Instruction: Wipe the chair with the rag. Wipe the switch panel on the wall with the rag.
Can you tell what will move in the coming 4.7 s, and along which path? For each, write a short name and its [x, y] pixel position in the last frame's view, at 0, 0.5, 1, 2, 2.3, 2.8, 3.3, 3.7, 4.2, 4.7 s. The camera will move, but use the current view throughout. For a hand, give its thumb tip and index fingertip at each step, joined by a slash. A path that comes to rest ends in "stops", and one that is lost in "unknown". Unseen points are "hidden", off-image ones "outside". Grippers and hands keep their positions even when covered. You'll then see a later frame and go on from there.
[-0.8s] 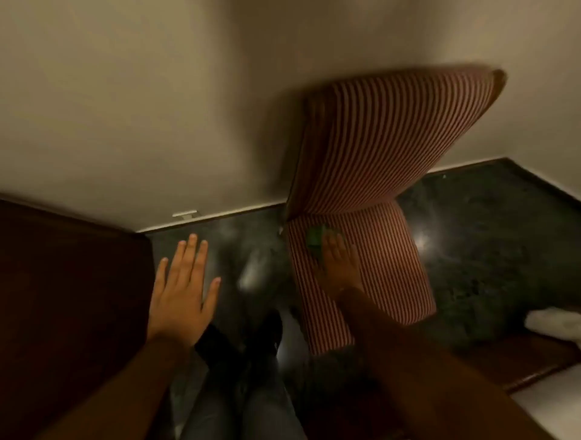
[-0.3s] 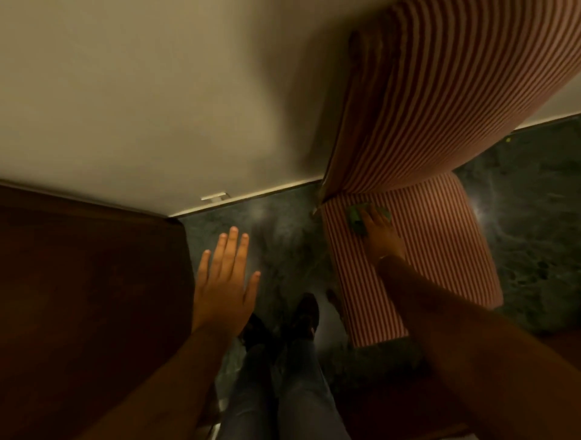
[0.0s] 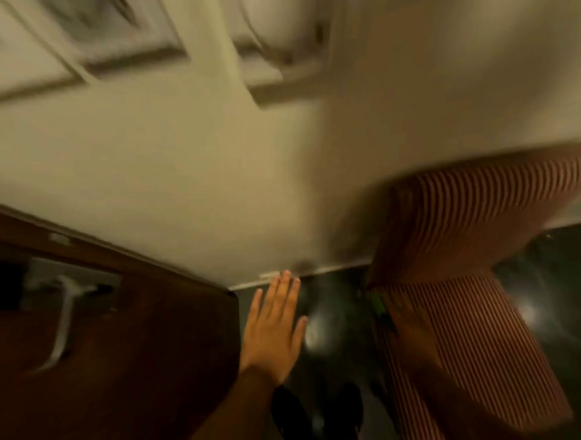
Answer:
green rag: [379, 304] [271, 162] [115, 67] [83, 101] [182, 90] [151, 84] [94, 75] [44, 77] [83, 43] [160, 56]
right hand: [390, 324]/[391, 301] [298, 204]/[282, 100] [177, 144]/[89, 27] [118, 137]/[62, 81] [214, 128]/[174, 66] [192, 122]/[137, 50] [145, 105]/[80, 46] [84, 107]/[13, 53] [124, 110]/[32, 5] [196, 103]/[150, 34]

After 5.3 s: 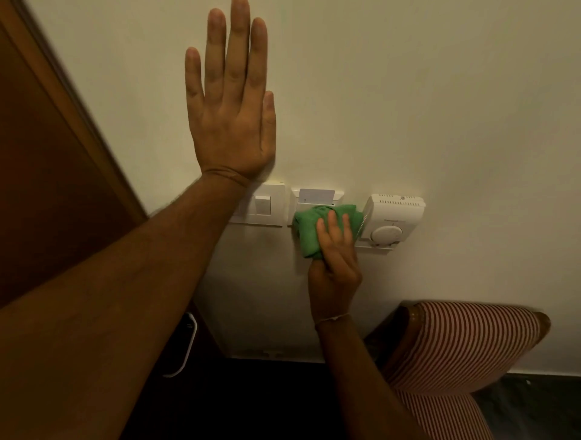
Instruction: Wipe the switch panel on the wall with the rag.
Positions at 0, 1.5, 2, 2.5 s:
green rag: [325, 229] [321, 236] [328, 246] [389, 365]
left hand: [261, 90]/[243, 29] [264, 87]/[245, 13] [295, 258]/[274, 214] [372, 378]/[358, 337]
right hand: [331, 249]/[323, 220] [322, 252]/[318, 226] [332, 271]/[326, 235] [399, 400]/[387, 358]

